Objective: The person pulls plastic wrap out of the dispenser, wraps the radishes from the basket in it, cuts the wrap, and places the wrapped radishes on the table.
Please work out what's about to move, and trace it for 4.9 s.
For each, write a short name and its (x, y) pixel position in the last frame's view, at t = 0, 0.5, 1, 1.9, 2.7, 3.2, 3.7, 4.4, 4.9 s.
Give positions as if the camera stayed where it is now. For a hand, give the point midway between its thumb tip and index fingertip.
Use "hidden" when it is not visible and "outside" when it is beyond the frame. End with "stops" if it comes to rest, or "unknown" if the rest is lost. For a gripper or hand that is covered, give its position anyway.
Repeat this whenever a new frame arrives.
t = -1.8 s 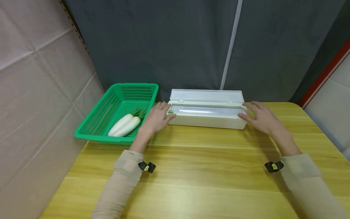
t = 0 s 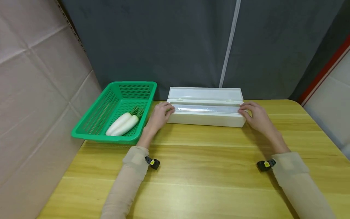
left hand: (174, 110) (175, 109) (174, 106) (174, 99) (174, 98) (174, 97) (174, 98) (174, 100) (174, 101)
right hand: (241, 111) (239, 112) (241, 109) (230, 111) (229, 110) (229, 107) (229, 109) (232, 107) (233, 107)

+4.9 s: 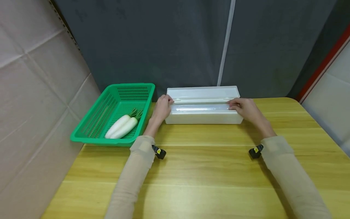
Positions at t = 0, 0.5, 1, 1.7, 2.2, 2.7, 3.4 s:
clear plastic wrap: (202, 107) (203, 107) (204, 107) (204, 106) (203, 105) (204, 102) (204, 99)
left hand: (172, 101) (172, 101) (172, 100) (172, 100) (171, 99) (170, 95) (169, 87)
right hand: (231, 107) (233, 103) (237, 108) (237, 101) (238, 97) (240, 92) (244, 83)

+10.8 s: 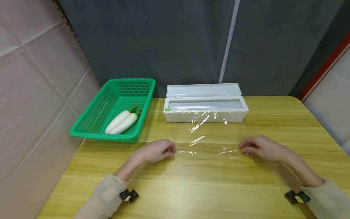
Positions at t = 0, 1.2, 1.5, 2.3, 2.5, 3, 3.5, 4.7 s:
left hand: (174, 156) (171, 151) (169, 141) (152, 115) (146, 112) (132, 108) (123, 107) (119, 118)

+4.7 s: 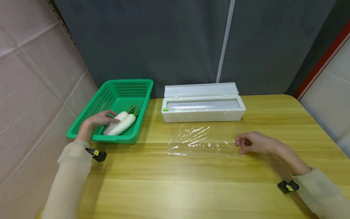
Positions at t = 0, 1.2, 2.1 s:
white radish with green top: (118, 119) (118, 116) (120, 106)
left hand: (117, 119) (116, 115) (118, 105)

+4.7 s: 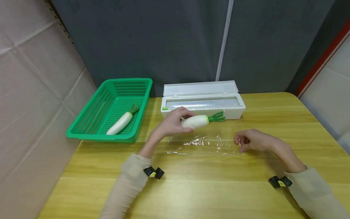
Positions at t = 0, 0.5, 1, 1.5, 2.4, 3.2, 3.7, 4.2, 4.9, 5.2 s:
white radish with green top: (197, 122) (204, 127) (207, 131) (206, 132) (205, 131) stops
left hand: (194, 124) (202, 129) (206, 134) (206, 133) (201, 131) (185, 130) (176, 140) (172, 151) (171, 150) (171, 147)

